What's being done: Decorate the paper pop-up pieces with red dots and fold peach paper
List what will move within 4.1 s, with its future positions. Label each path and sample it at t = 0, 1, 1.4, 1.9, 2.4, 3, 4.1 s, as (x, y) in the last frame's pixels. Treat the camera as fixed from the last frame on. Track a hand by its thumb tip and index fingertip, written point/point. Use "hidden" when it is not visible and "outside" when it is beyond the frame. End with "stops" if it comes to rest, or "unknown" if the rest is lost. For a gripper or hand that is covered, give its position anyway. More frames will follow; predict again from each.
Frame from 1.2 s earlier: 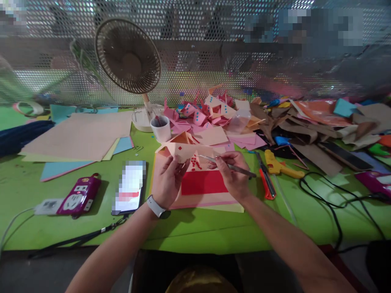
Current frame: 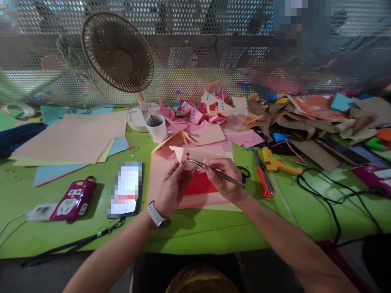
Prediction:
folded peach paper piece with red dots: (193, 156) (191, 157) (192, 157) (191, 156) (186, 154) (179, 149) (180, 150)
metal tweezers: (218, 173) (225, 168) (224, 169) (224, 169) (230, 156) (214, 169) (213, 170)
yellow hot glue gun: (275, 163) (275, 163) (275, 163) (275, 163) (275, 163) (275, 163) (277, 147)
left hand: (185, 163)/(184, 163) (189, 164)/(188, 161) (190, 164)/(190, 160) (191, 165)/(190, 161) (177, 159)/(173, 159) (168, 154)/(164, 155) (174, 156)/(169, 158)
right hand: (204, 170)/(207, 165) (211, 164)/(215, 159) (210, 165)/(214, 160) (208, 165)/(213, 160) (217, 150)/(216, 147) (218, 161)/(206, 157) (269, 160)/(262, 157)

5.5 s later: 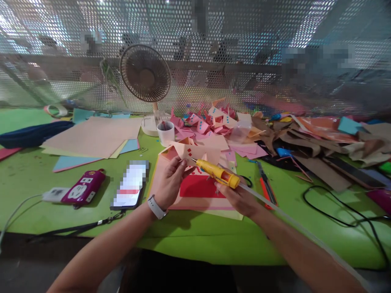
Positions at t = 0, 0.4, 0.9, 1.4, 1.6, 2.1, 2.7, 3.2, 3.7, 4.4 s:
folded peach paper piece with red dots: (195, 153) (196, 153) (195, 153) (196, 154) (197, 153) (197, 154) (191, 148) (187, 145) (185, 144) (188, 150)
yellow hot glue gun: (218, 173) (217, 173) (217, 174) (217, 174) (217, 174) (215, 175) (261, 161) (281, 171) (284, 174) (286, 178)
left hand: (187, 161)/(187, 159) (186, 161)/(188, 158) (187, 161)/(188, 158) (187, 161)/(189, 157) (188, 161)/(189, 157) (187, 161)/(189, 158) (181, 155)/(179, 154) (177, 152)/(173, 151) (176, 151)/(173, 151) (179, 155)/(177, 154)
right hand: (216, 183)/(213, 181) (216, 182)/(213, 182) (216, 184)/(214, 183) (217, 183)/(214, 183) (217, 183)/(216, 184) (217, 184)/(214, 182) (257, 173)/(255, 165) (289, 178)/(279, 171) (293, 182)/(284, 173) (213, 171)/(209, 173)

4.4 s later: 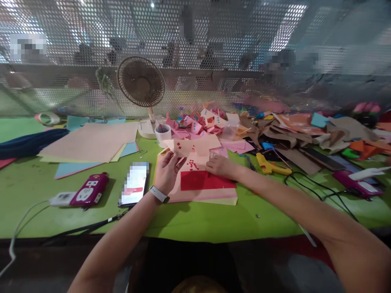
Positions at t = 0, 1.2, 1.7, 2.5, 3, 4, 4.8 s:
metal tweezers: hidden (221, 156) (217, 161) (216, 162) (214, 165) stops
right hand: (209, 167)/(205, 169) (216, 155)/(216, 163) (208, 161)/(205, 161) (207, 163)/(205, 165) stops

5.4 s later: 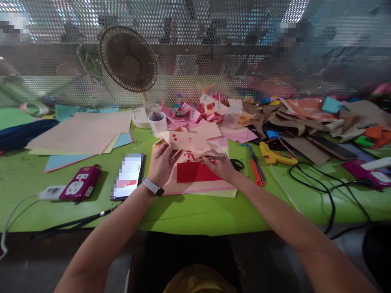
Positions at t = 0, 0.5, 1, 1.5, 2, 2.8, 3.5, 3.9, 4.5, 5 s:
folded peach paper piece with red dots: (182, 141) (181, 140) (181, 140) (182, 141) (183, 142) (194, 148) stops
metal tweezers: (212, 158) (211, 158) (211, 158) (212, 157) (221, 155) (221, 164) (219, 165) (220, 166) (222, 166) (219, 149)
left hand: (174, 144)/(172, 145) (174, 144)/(172, 144) (174, 144)/(172, 145) (174, 144)/(172, 145) (177, 146)/(173, 148) (189, 153)/(189, 153) (190, 153)/(190, 153) (195, 157)/(192, 150) stops
right hand: (203, 158)/(200, 160) (202, 159)/(199, 160) (202, 159)/(198, 160) (203, 157)/(200, 160) (207, 155)/(203, 155) (207, 160)/(202, 158) (207, 161)/(201, 159) (207, 161)/(201, 159) (208, 162)/(203, 158) (208, 149)/(207, 141)

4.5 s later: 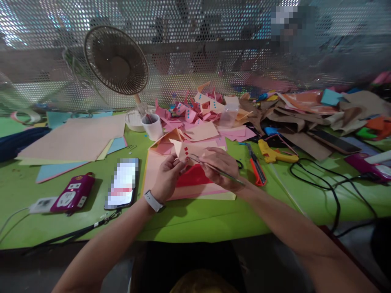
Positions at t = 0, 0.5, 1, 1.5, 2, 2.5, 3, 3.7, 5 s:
folded peach paper piece with red dots: (191, 151) (191, 152) (190, 152) (185, 155) (164, 153) (154, 146) (159, 149) (162, 150) (164, 153)
metal tweezers: (218, 170) (215, 151) (215, 153) (208, 160) (228, 144) (213, 165) stops
yellow hot glue gun: (272, 154) (272, 154) (272, 154) (272, 154) (272, 154) (272, 154) (266, 151) (285, 136) (209, 161)
left hand: (189, 159)/(186, 154) (188, 159)/(185, 154) (188, 159)/(186, 150) (200, 171)/(199, 162) (179, 155)/(174, 149) (166, 149)/(160, 142) (173, 151)/(169, 143) (175, 153)/(171, 145) (180, 155)/(176, 149)
right hand: (203, 166)/(198, 162) (203, 151)/(202, 143) (203, 152)/(201, 144) (197, 160)/(194, 149) (218, 139)/(214, 130) (222, 163)/(210, 161) (279, 163)/(267, 151) (274, 143)/(276, 138) (202, 168)/(202, 165)

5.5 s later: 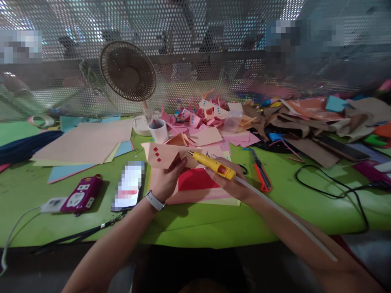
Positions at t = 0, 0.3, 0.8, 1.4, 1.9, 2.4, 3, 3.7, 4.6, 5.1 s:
folded peach paper piece with red dots: (172, 156) (172, 157) (171, 156) (172, 157) (171, 154) (168, 151) (166, 150) (159, 148) (161, 148) (164, 149)
metal tweezers: (218, 169) (218, 169) (218, 169) (218, 169) (218, 169) (218, 169) (218, 169) (218, 169) (215, 148) (210, 152)
yellow hot glue gun: (214, 166) (213, 167) (213, 166) (211, 168) (222, 170) (278, 146) (274, 158) stops
left hand: (186, 160)/(182, 154) (186, 160)/(183, 154) (186, 160)/(183, 154) (186, 160)/(183, 154) (185, 158)/(182, 150) (179, 154)/(177, 147) (180, 154)/(175, 147) (171, 151)/(168, 144) (174, 151)/(171, 146) (175, 152)/(170, 147)
right hand: (209, 173)/(208, 169) (209, 173)/(207, 170) (209, 173)/(209, 168) (208, 174)/(208, 170) (212, 171)/(212, 167) (267, 155)/(270, 150) (271, 158)/(275, 157) (224, 160)/(221, 155) (203, 147)/(205, 154) (202, 152)/(202, 152)

